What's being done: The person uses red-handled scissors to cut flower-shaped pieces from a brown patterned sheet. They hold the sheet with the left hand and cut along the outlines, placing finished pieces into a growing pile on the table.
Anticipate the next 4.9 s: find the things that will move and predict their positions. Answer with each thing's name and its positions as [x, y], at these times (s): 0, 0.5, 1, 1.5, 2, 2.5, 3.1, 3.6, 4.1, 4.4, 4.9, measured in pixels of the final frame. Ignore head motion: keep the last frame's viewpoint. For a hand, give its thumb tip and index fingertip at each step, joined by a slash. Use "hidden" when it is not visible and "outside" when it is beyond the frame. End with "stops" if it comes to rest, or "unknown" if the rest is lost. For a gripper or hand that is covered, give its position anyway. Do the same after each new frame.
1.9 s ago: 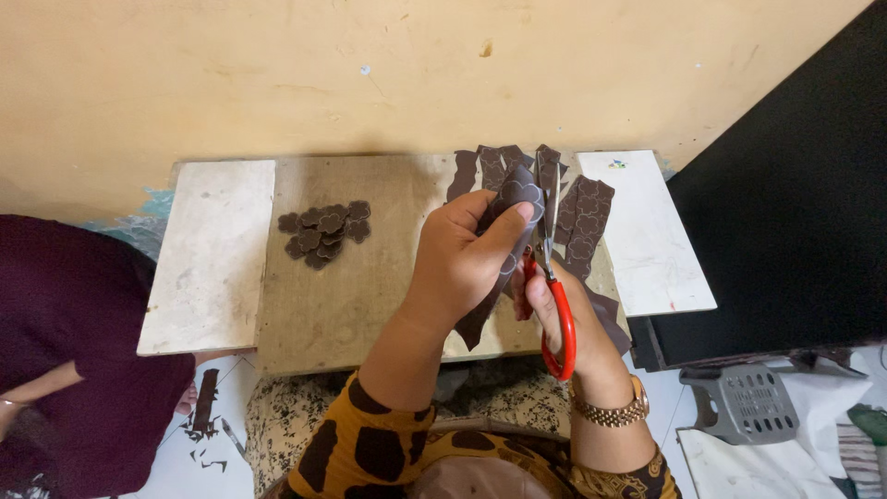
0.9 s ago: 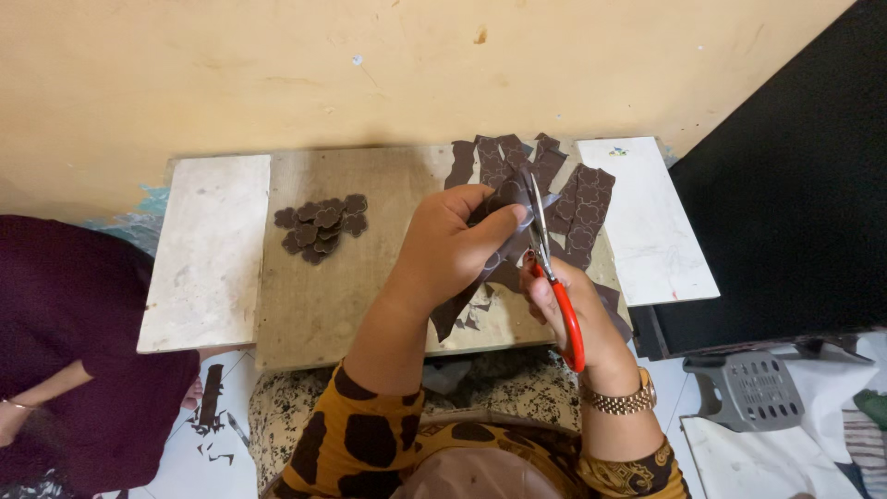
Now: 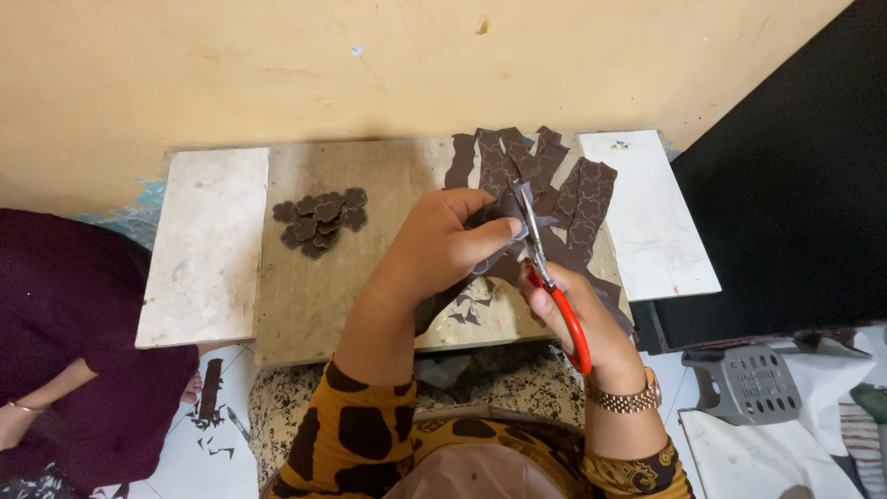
red-handled scissors: [546, 280] [551, 280] [553, 276] [560, 272] [564, 265] [561, 264] [553, 271] [556, 275] [583, 249] [571, 200] [593, 192]
brown strip with flower outlines: [488, 249] [497, 257] [504, 255] [519, 259] [534, 264] [531, 268] [497, 262] [489, 260] [497, 241] [501, 225] [467, 158]
left hand: [511, 226]/[500, 240] [520, 222]/[510, 241] [527, 219]/[523, 234] [538, 213]/[540, 220] [550, 206]/[553, 210] [546, 210]/[545, 217] [521, 216]/[521, 226] [514, 214]/[517, 228] [526, 257]/[510, 249] [524, 227]/[484, 205] [503, 201]/[517, 196]
right hand: [530, 293]/[530, 302] [541, 291]/[530, 305] [545, 284]/[531, 302] [555, 278]/[531, 297] [551, 264]/[526, 263] [543, 266]/[520, 266] [544, 276]/[533, 296] [543, 280]/[549, 307] [557, 253]/[537, 261] [527, 203]/[527, 215] [530, 193]/[536, 188]

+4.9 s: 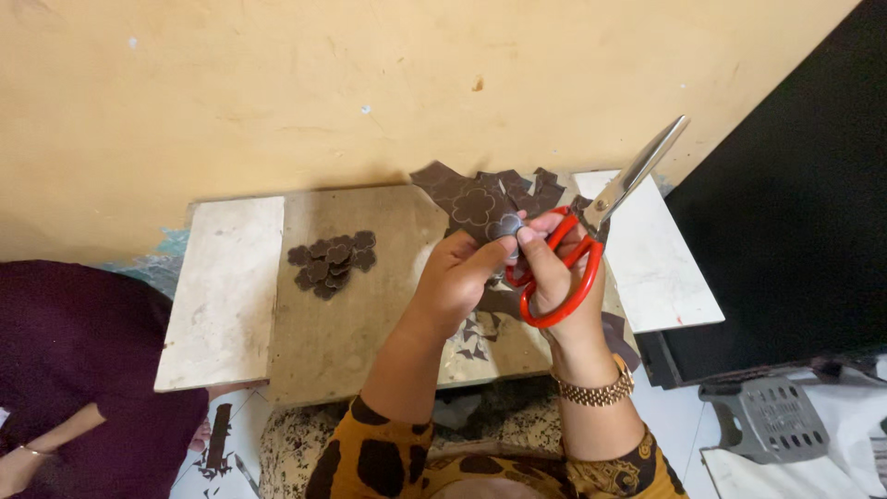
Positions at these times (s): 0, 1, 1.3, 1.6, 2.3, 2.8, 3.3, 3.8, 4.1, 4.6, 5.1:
red-handled scissors: [588, 229] [574, 251] [540, 278] [525, 291] [537, 289] [538, 291] [542, 290] [543, 288] [544, 292] [548, 297] [549, 298]
brown strip with flower outlines: [468, 201] [437, 205] [435, 206] [443, 208] [452, 218] [450, 224] [449, 222] [452, 218] stops
left hand: [504, 239]/[517, 234] [484, 240]/[495, 236] [484, 232]/[490, 224] [497, 234]/[502, 234] [501, 235]/[510, 227] [508, 237]/[514, 250] [507, 241]/[516, 238] [512, 238]/[520, 236] [508, 241]/[515, 237] stops
right hand: [529, 231]/[534, 226] [523, 257]/[527, 256] [501, 291]/[494, 281] [496, 303]/[487, 296] [519, 298]/[498, 297] [522, 291]/[500, 293] [524, 304]/[508, 297] [530, 291]/[509, 299] [533, 295]/[514, 303] [537, 300]/[521, 317] [542, 305]/[524, 322]

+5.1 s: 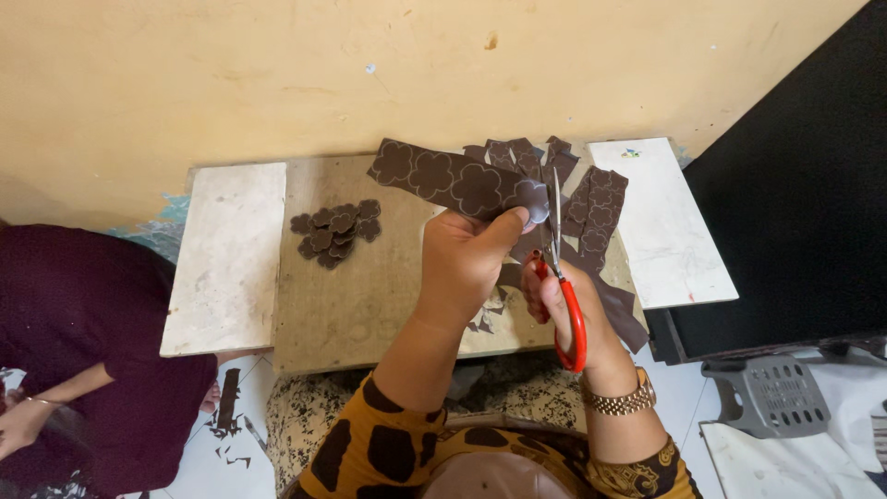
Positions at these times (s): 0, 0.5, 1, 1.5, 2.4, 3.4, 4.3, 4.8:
brown strip with flower outlines: [459, 182] [469, 168] [477, 165] [471, 182] [482, 214] [457, 196] [450, 188] [451, 182]
left hand: [517, 215]/[527, 211] [514, 213]/[518, 204] [520, 212]/[520, 194] [529, 218]/[529, 198] [543, 219]/[537, 222] [513, 213]/[514, 205] [508, 217]/[514, 217] [506, 208]/[510, 206]
right hand: [551, 279]/[531, 296] [544, 282]/[534, 299] [543, 289]/[527, 293] [561, 292]/[536, 311] [555, 272]/[528, 288] [538, 276]/[527, 296] [535, 275]/[529, 301] [538, 267]/[532, 299]

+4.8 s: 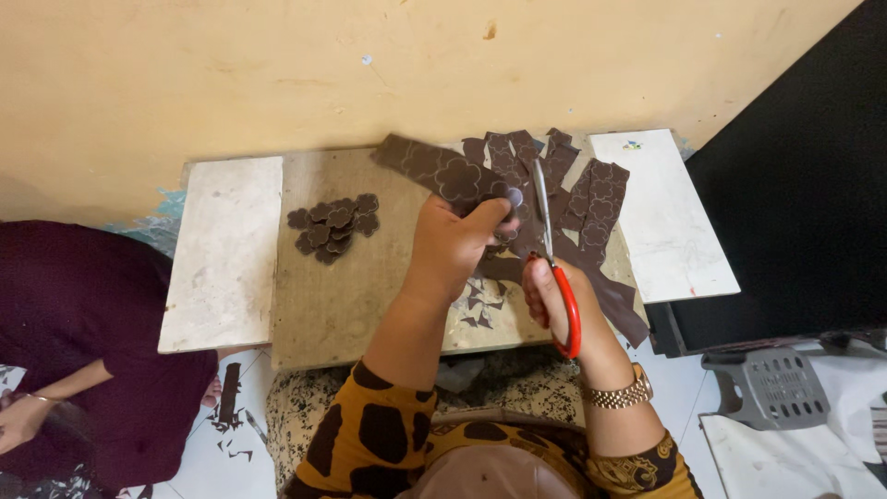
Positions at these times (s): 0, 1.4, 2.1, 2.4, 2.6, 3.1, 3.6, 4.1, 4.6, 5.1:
red-handled scissors: [552, 261] [545, 276] [549, 277] [549, 275] [551, 274] [544, 276] [552, 279] [555, 273] stops
brown strip with flower outlines: [449, 176] [528, 158] [531, 154] [540, 152] [536, 151] [526, 165] [525, 162] [510, 176] [513, 169] [511, 156]
left hand: [505, 202]/[510, 200] [520, 215]/[519, 171] [526, 212]/[520, 170] [527, 216]/[526, 170] [527, 214]/[526, 168] [517, 210]/[511, 196] [521, 218]/[520, 208] [529, 218]/[523, 214] [524, 212]/[524, 195] [521, 211]/[524, 165]
right hand: [538, 262]/[532, 294] [530, 292]/[518, 298] [538, 282]/[520, 289] [542, 288]/[519, 292] [541, 284]/[523, 294] [536, 287]/[514, 289] [550, 294]/[523, 309] [544, 277]/[520, 278] [545, 275]/[529, 293] [542, 274]/[530, 298]

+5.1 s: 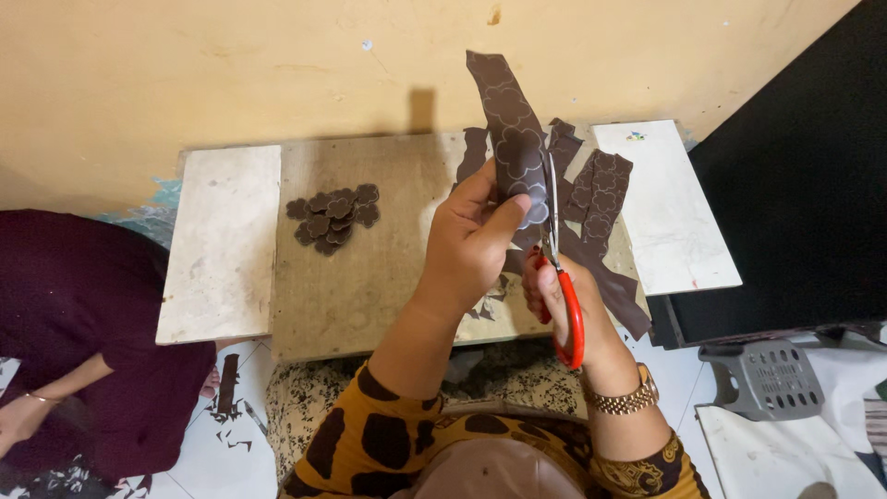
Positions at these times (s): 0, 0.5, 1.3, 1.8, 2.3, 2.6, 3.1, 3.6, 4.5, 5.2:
brown strip with flower outlines: [516, 146] [518, 137] [532, 140] [565, 143] [560, 152] [558, 165] [560, 180] [568, 185] [564, 199] [563, 189]
left hand: [525, 202]/[529, 155] [518, 199]/[523, 148] [513, 209]/[523, 150] [535, 200]/[533, 212] [533, 201]/[531, 213] [521, 201]/[523, 207] [511, 194]/[515, 196] [517, 198]/[515, 206] [511, 202]/[512, 210] [509, 203]/[512, 198]
right hand: [546, 267]/[532, 290] [542, 269]/[532, 294] [544, 281]/[535, 299] [545, 267]/[520, 275] [545, 262]/[519, 274] [544, 267]/[526, 283] [540, 272]/[530, 291] [543, 276]/[522, 285] [541, 287]/[537, 304] [548, 274]/[520, 304]

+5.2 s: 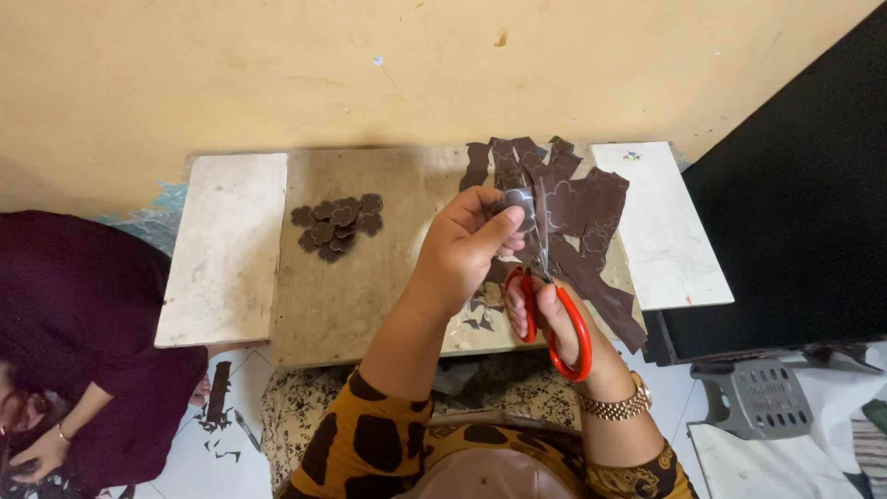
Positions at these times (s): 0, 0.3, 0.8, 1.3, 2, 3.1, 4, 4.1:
brown strip with flower outlines: [564, 204] [545, 179] [548, 197] [556, 188] [559, 185] [561, 210] [583, 215] [586, 216]
left hand: [512, 215]/[515, 211] [526, 226]/[525, 221] [528, 223]/[525, 226] [533, 222]/[532, 226] [522, 222]/[523, 223] [516, 223]/[516, 224] [528, 217]/[531, 220] [527, 217]/[531, 219]
right hand: [549, 285]/[520, 315] [548, 279]/[520, 308] [552, 295]/[529, 322] [555, 289]/[525, 303] [543, 286]/[531, 304] [538, 294]/[527, 309] [545, 281]/[524, 291] [545, 281]/[525, 293]

